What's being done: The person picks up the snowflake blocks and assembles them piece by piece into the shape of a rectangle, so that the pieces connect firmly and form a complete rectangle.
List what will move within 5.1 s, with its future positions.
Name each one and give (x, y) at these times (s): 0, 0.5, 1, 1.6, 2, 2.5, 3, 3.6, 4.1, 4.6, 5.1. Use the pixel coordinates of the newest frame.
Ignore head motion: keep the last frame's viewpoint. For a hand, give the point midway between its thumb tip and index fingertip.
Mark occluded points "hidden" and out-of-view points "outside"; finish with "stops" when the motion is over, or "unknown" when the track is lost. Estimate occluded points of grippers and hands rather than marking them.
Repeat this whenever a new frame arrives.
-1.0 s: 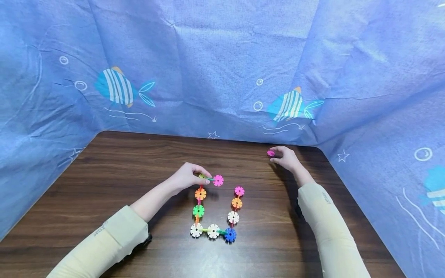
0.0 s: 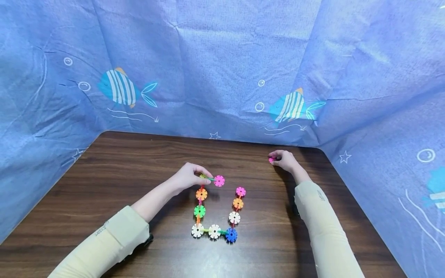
pink snowflake block: (272, 160) (270, 161) (259, 158) (246, 164) (236, 173) (229, 179) stops
right hand: (271, 160) (269, 163) (257, 158) (245, 165) (236, 176) (229, 181) (227, 182) (228, 183) (236, 182) (240, 191) (240, 190)

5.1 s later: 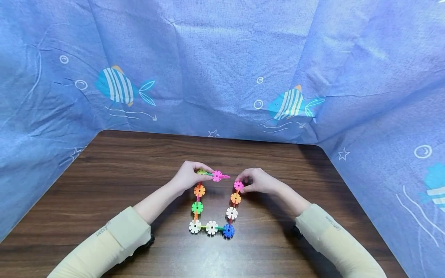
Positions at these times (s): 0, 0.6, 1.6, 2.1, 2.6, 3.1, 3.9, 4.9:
multicolored snowflake block frame: (216, 203) (217, 200) (215, 200) (214, 199) (212, 198) (212, 200) (224, 191) (225, 188)
pink snowflake block: (225, 177) (226, 175) (226, 175) (224, 173) (226, 173) (224, 175) (239, 170) (244, 174)
left hand: (212, 176) (213, 174) (220, 174) (222, 173) (224, 175) (225, 176) (202, 184) (197, 190)
right hand: (239, 188) (237, 178) (232, 176) (232, 172) (232, 173) (232, 175) (247, 171) (252, 178)

